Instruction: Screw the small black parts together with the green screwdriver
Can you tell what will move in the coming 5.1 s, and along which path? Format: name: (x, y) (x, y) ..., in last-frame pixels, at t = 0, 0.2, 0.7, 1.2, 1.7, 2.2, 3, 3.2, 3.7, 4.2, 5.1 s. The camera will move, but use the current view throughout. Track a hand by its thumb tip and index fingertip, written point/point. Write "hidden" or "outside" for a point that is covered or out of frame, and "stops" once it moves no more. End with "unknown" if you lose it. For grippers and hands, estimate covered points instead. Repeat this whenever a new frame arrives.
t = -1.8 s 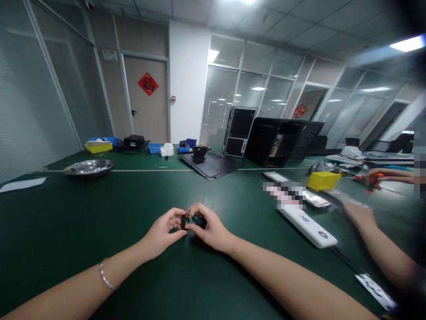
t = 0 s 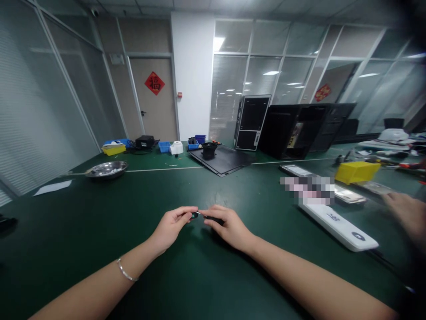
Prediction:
left hand: (194, 214)/(199, 209) (196, 217)/(198, 208) (194, 219)/(198, 213) (195, 220)/(198, 214) (194, 218)/(197, 212) (195, 217)/(197, 211) (190, 209)/(189, 205) (192, 209)/(188, 205) (194, 216)/(187, 209) (189, 210)/(185, 208) (191, 211)/(192, 210)

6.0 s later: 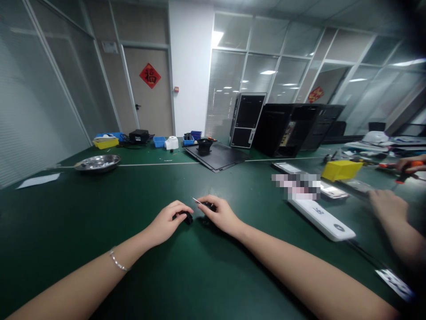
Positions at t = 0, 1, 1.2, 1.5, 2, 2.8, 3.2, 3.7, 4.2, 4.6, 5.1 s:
green and black screwdriver: (208, 205) (211, 212) (210, 207) (204, 213) (204, 215) (203, 215) (203, 218) (205, 212) stops
small black part with green circuit board: (188, 217) (188, 220) (187, 218) (190, 216) (190, 217) (191, 218) (190, 217) (188, 214) (186, 213) (187, 206) (186, 208)
left hand: (187, 214)/(196, 215) (196, 228)/(192, 215) (194, 225)/(194, 215) (194, 225)/(197, 213) (196, 227)/(198, 213) (195, 228)/(198, 211) (196, 220)/(198, 212) (191, 214)/(196, 203) (190, 215)/(195, 204) (187, 206)/(188, 197) (187, 208)/(192, 204)
right hand: (199, 205)/(195, 202) (203, 226)/(202, 219) (198, 217)/(198, 211) (192, 222)/(192, 214) (192, 223)/(192, 216) (192, 224)/(192, 218) (190, 226)/(193, 219) (194, 218)/(194, 210) (194, 216)/(194, 211) (198, 208)/(193, 207) (198, 210)/(196, 212)

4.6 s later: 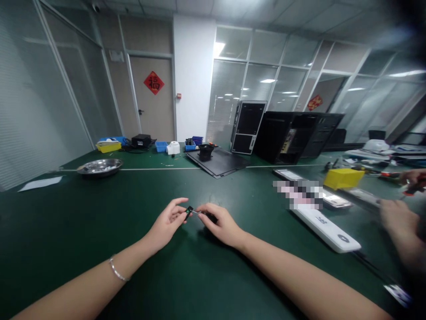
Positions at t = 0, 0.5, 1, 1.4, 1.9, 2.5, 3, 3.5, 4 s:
left hand: (189, 213)/(189, 204) (188, 214)/(194, 211) (190, 219)/(192, 213) (192, 220)/(194, 214) (192, 223)/(194, 216) (189, 218)/(190, 208) (191, 223)/(191, 214) stops
right hand: (199, 215)/(194, 214) (200, 217)/(197, 219) (199, 218)/(197, 221) (198, 219)/(197, 222) (197, 223)/(196, 228) (197, 222)/(198, 228) stops

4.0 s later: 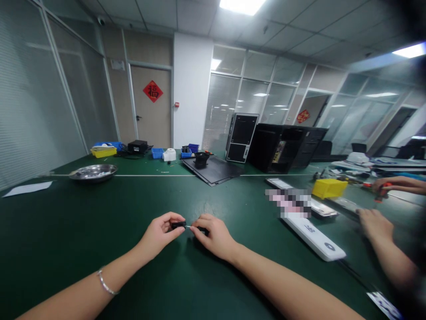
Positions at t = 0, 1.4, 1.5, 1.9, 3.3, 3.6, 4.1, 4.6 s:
green and black screwdriver: (200, 229) (206, 230) (206, 230) (204, 229) (214, 209) (215, 209) (209, 204) (208, 205)
small black part with green circuit board: (178, 225) (177, 226) (176, 227) (176, 226) (184, 205) (181, 208) (181, 207) (183, 210)
left hand: (184, 228)/(184, 221) (184, 226)/(180, 219) (184, 226)/(180, 219) (184, 224)/(176, 224) (187, 208)/(187, 205) stops
right hand: (192, 228)/(191, 233) (196, 227)/(192, 233) (196, 226)/(192, 232) (194, 225)/(191, 233) (213, 195)/(211, 216) (215, 195)/(211, 216) (209, 197)/(206, 208) (207, 200)/(207, 212)

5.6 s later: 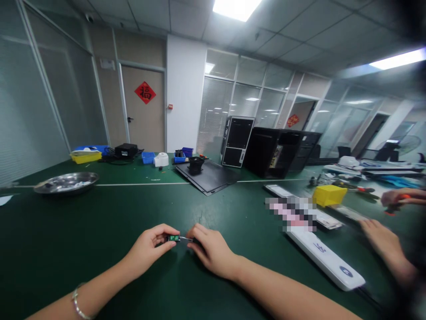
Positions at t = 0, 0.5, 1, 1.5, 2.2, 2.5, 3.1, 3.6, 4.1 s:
small black part with green circuit board: (173, 239) (175, 243) (179, 243) (168, 237) (171, 232) (173, 237) (175, 241) (176, 240) (179, 259)
left hand: (176, 242)/(180, 235) (179, 246)/(184, 241) (179, 247)/(182, 240) (175, 241)/(173, 237) (174, 237)/(179, 223) (178, 241)/(182, 231) (176, 243)/(184, 238) (176, 242)/(183, 235) (179, 254)/(193, 256)
right hand: (190, 244)/(187, 244) (191, 246)/(187, 247) (189, 246)/(185, 247) (188, 246)/(183, 245) (192, 242)/(183, 240) (191, 243)/(181, 239) (191, 244)/(180, 243) (190, 243)/(180, 241) (192, 238)/(184, 235)

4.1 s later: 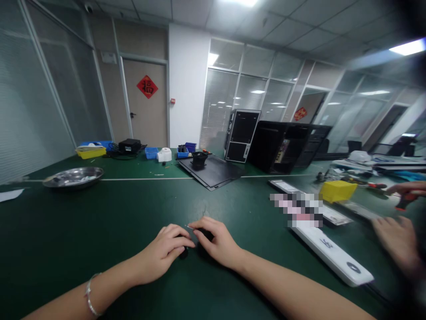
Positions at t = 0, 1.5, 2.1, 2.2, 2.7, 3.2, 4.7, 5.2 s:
green and black screwdriver: (204, 233) (205, 241) (202, 243) (202, 244) (203, 234) (203, 235) (204, 242) (209, 227)
small black part with green circuit board: (184, 252) (187, 236) (185, 238) (185, 237) (180, 232) (180, 232) (183, 240) (175, 230)
left hand: (184, 247)/(197, 249) (189, 247)/(191, 232) (189, 246)/(190, 235) (188, 243)/(190, 235) (182, 233)/(186, 227) (180, 232)/(188, 227) (186, 242)/(194, 238) (180, 232)/(186, 228)
right hand: (196, 232)/(188, 228) (195, 245)/(191, 238) (192, 245)/(187, 240) (190, 245)/(187, 240) (193, 237)/(189, 230) (194, 235)/(193, 237) (195, 241)/(191, 243) (199, 225)/(196, 229)

